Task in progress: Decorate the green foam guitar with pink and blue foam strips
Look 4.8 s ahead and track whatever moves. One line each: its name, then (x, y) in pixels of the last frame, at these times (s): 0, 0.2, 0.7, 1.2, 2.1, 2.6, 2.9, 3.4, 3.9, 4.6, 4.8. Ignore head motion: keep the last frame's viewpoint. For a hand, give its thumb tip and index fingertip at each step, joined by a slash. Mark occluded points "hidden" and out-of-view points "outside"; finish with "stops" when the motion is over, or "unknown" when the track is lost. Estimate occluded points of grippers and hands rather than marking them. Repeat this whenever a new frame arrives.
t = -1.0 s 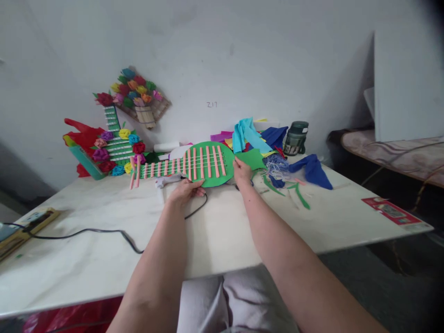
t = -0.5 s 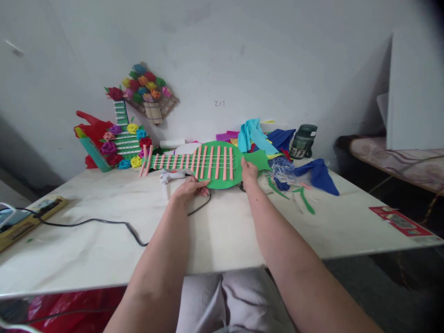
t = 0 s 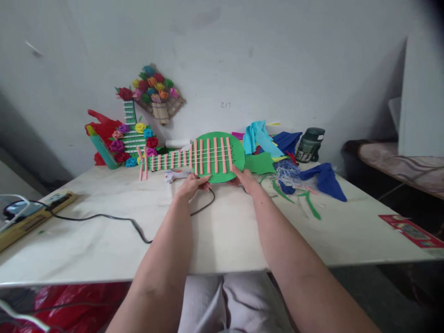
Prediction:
green foam guitar with pink strips: (204, 158) (204, 158) (204, 154) (202, 151) (207, 151) (206, 153) (215, 151) (216, 148) (217, 148) (211, 152) (212, 150)
right hand: (229, 167)/(229, 176) (227, 171)/(229, 184) (222, 168)/(223, 180) (214, 174)/(214, 180) (222, 172)/(223, 179) (223, 173)/(225, 179) (227, 169)/(229, 177) (231, 168)/(233, 176) (231, 168)/(234, 175) (229, 171)/(231, 179) (229, 170)/(231, 178)

